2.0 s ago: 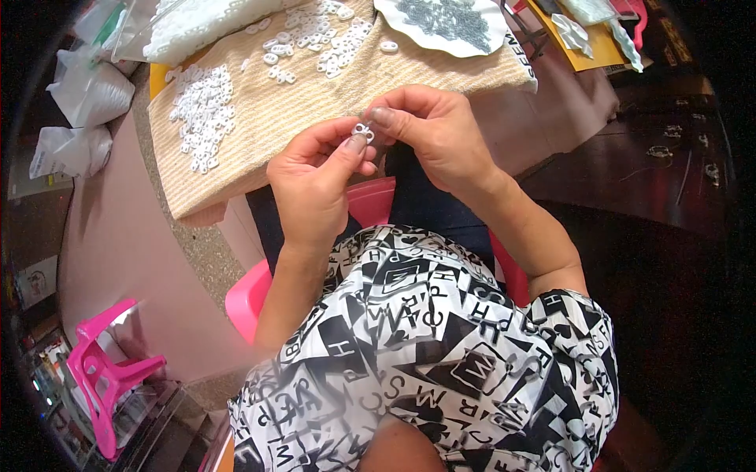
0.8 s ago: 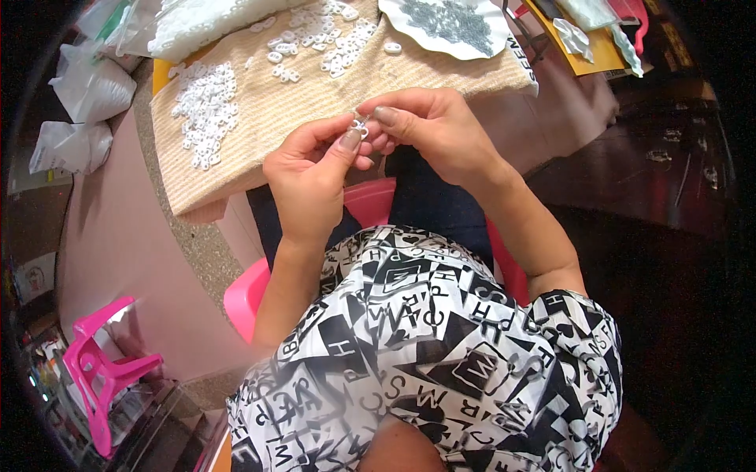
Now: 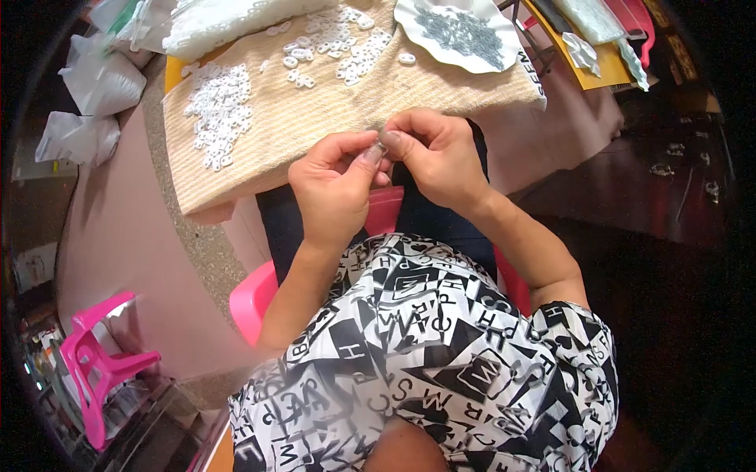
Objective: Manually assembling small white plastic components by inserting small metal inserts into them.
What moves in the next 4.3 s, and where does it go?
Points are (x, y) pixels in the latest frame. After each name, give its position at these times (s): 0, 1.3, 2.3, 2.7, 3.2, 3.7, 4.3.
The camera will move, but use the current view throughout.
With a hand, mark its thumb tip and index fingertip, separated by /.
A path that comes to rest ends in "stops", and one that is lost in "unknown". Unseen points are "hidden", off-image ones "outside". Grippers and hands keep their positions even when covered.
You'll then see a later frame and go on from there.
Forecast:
small white plastic piece with loops: (380, 146) (293, 111) (391, 152) (391, 154) (386, 158) (391, 160) (394, 164)
white oval plastic housing: (291, 61) (282, 51) (365, 101) (411, 135) (413, 129) (428, 115) (419, 128)
left hand: (377, 147)/(377, 137) (285, 116)/(283, 105) (385, 152)/(387, 138) (384, 156)/(386, 144) (385, 154)/(388, 145) (386, 157)/(386, 145) (387, 163)/(390, 149)
right hand: (389, 135)/(385, 140) (298, 58)/(302, 52) (420, 134)/(408, 124) (410, 150)/(410, 147) (409, 147)/(409, 146) (414, 120)/(407, 105) (410, 134)/(406, 126)

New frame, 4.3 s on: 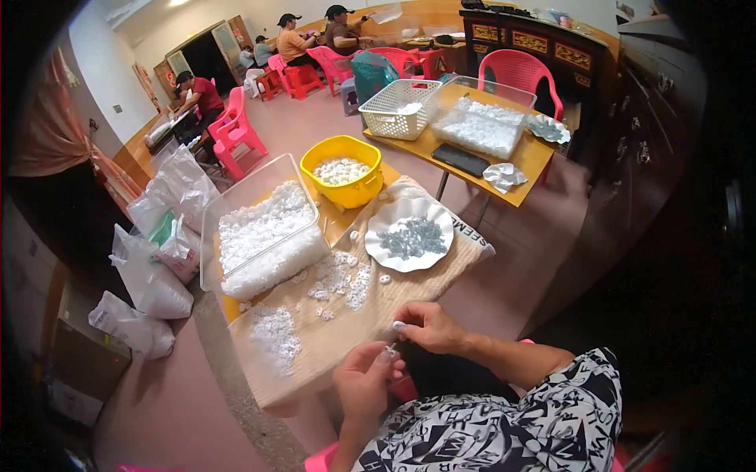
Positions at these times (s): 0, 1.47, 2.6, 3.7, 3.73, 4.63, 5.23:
small white plastic piece with loops: (389, 352) (364, 373) (365, 349) (373, 358) (373, 358) (374, 359) (381, 369)
small metal spring insert: (392, 346) hidden hidden (376, 352) (376, 352) hidden hidden
white oval plastic housing: (398, 324) (396, 317) (381, 297) (377, 342) (377, 343) (374, 353) (380, 364)
left hand: (384, 352)/(384, 344) (362, 375)/(360, 367) (366, 351)/(363, 340) (373, 362)/(369, 353) (373, 362)/(369, 353) (376, 362)/(371, 353) (387, 371)/(374, 355)
right hand: (400, 328)/(396, 324) (399, 319)/(396, 312) (386, 297)/(376, 294) (383, 341)/(376, 338) (382, 342)/(376, 339) (381, 354)/(374, 351) (383, 360)/(381, 360)

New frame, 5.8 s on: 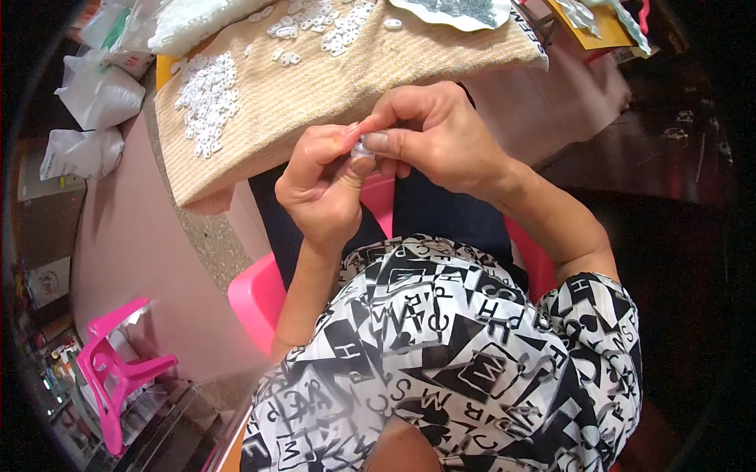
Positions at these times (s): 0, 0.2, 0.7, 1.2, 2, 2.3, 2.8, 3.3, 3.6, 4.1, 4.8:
small white plastic piece with loops: (360, 153) (354, 152) (359, 119) hidden hidden hidden hidden hidden hidden hidden hidden
white oval plastic housing: (360, 145) (356, 145) (359, 108) outside hidden hidden hidden hidden hidden hidden hidden
small white plastic piece with loops: hidden hidden hidden hidden hidden hidden hidden hidden hidden (332, 133) (353, 130)
left hand: (372, 157)/(354, 140) (368, 154)/(350, 130) (356, 136)/(342, 103) (346, 140)/(340, 124) (295, 101)/(286, 91) (280, 40)/(275, 30) (295, 43)/(297, 43) (291, 56)/(287, 57) (291, 94)/(288, 97) (329, 126)/(326, 124) (344, 127)/(345, 126)
right hand: (367, 145)/(362, 146) (368, 139)/(359, 141) (375, 111)/(361, 105) outside outside outside (436, 1)/outside outside outside (429, 0)/outside outside

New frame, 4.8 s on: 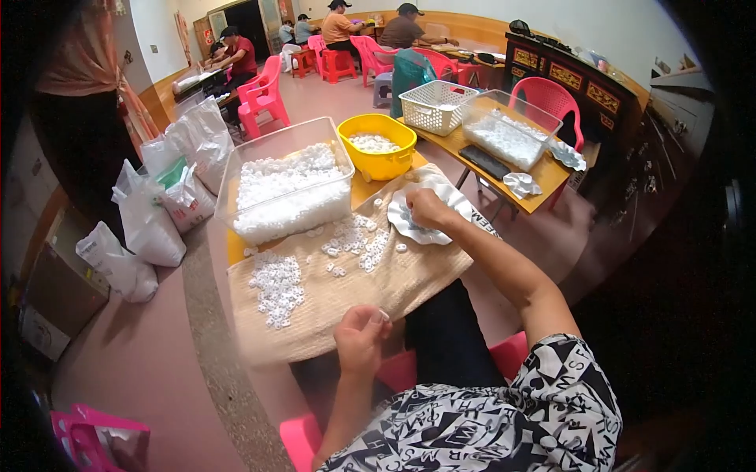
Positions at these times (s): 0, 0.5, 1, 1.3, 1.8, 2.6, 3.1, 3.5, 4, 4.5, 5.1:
small white plastic piece with loops: (383, 314) (387, 317) (389, 319) (391, 316) (384, 314) (393, 313) (398, 315) (397, 317) (398, 321) (391, 314) (396, 314)
left hand: (378, 312)/(378, 312) (381, 314)/(382, 316) (384, 316)/(385, 315) (386, 315)/(387, 309) (385, 316)/(382, 311) (390, 316)/(389, 309) (396, 316)/(395, 311) (395, 317)/(394, 313) (399, 321)/(397, 318) (391, 314)/(389, 310) (395, 316)/(394, 311)
right hand: (413, 210)/(410, 209) (416, 210)/(413, 208) (412, 207)/(410, 205) (407, 207)/(411, 203) (414, 203)/(412, 206) (402, 304)/(397, 306) (403, 308)/(399, 309) (403, 309)/(402, 314) (404, 315)/(404, 316) (401, 307)/(394, 308) (404, 305)/(401, 308)

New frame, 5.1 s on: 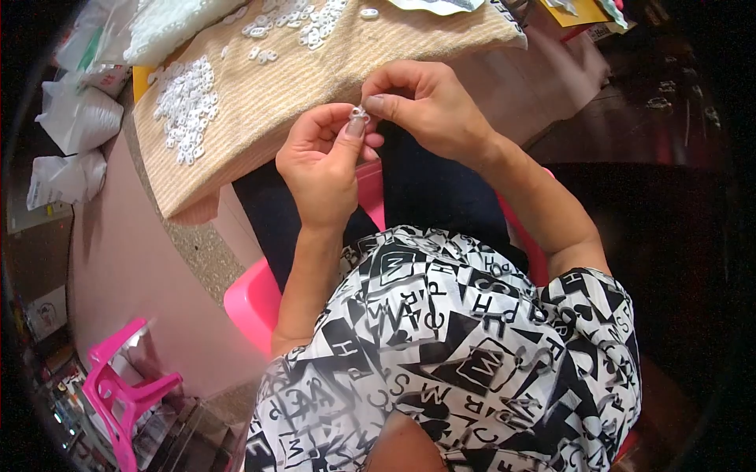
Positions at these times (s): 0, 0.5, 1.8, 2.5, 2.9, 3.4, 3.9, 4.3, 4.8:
small white plastic piece with loops: (359, 114) (352, 115) (365, 125) (354, 114) (360, 119) (357, 125) (337, 106) (269, 109) (254, 97)
small metal spring insert: (363, 106) hidden (371, 113) (362, 108) (356, 105) (349, 102) (342, 100) (273, 100) (258, 88)
left hand: (357, 118)/(356, 109) (349, 118)/(345, 107) (364, 125)/(363, 119) (352, 117)/(346, 106) (359, 121)/(355, 113) (358, 126)/(357, 121) (335, 111)/(331, 100) (275, 112)/(269, 99) (252, 106)/(245, 95)
right hand: (372, 99)/(367, 104) (377, 96)/(374, 96) (377, 116)/(372, 105) (377, 95)/(366, 92) (371, 113)/(370, 113) (364, 123)/(366, 120) (362, 91)/(350, 93) (372, 61)/(360, 54) (267, 15)/(270, 12)

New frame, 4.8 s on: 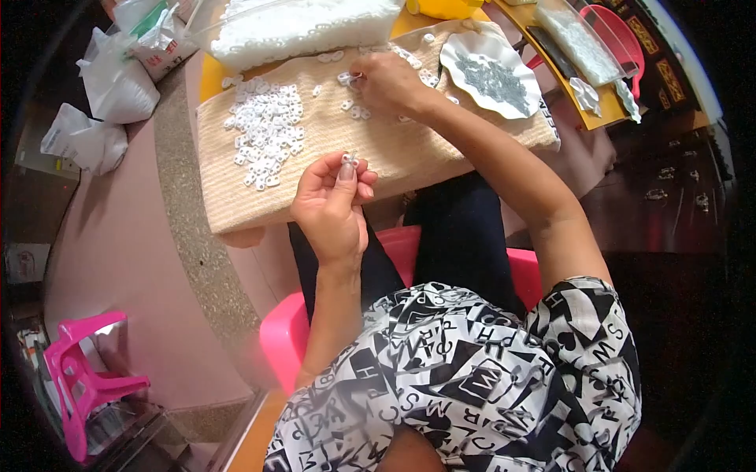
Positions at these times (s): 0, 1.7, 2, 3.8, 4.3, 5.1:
small white plastic piece with loops: (350, 160) (428, 202) (428, 204) (426, 210) (481, 105) (405, 191)
small metal spring insert: (354, 153) (435, 197) (436, 199) hidden hidden hidden
white oval plastic housing: (346, 78) (451, 190) (450, 194) (432, 204) (492, 102) (410, 184)
left hand: (346, 168)/(341, 155) (424, 207)/(423, 195) (427, 207)/(425, 196) (428, 214)/(417, 186) (400, 199)/(395, 178) (385, 193)/(382, 163)
right hand: (356, 77)/(357, 74) (455, 189)/(439, 176) (453, 194)/(440, 181) (437, 207)/(430, 200) (484, 102)/(478, 98) (414, 174)/(407, 171)

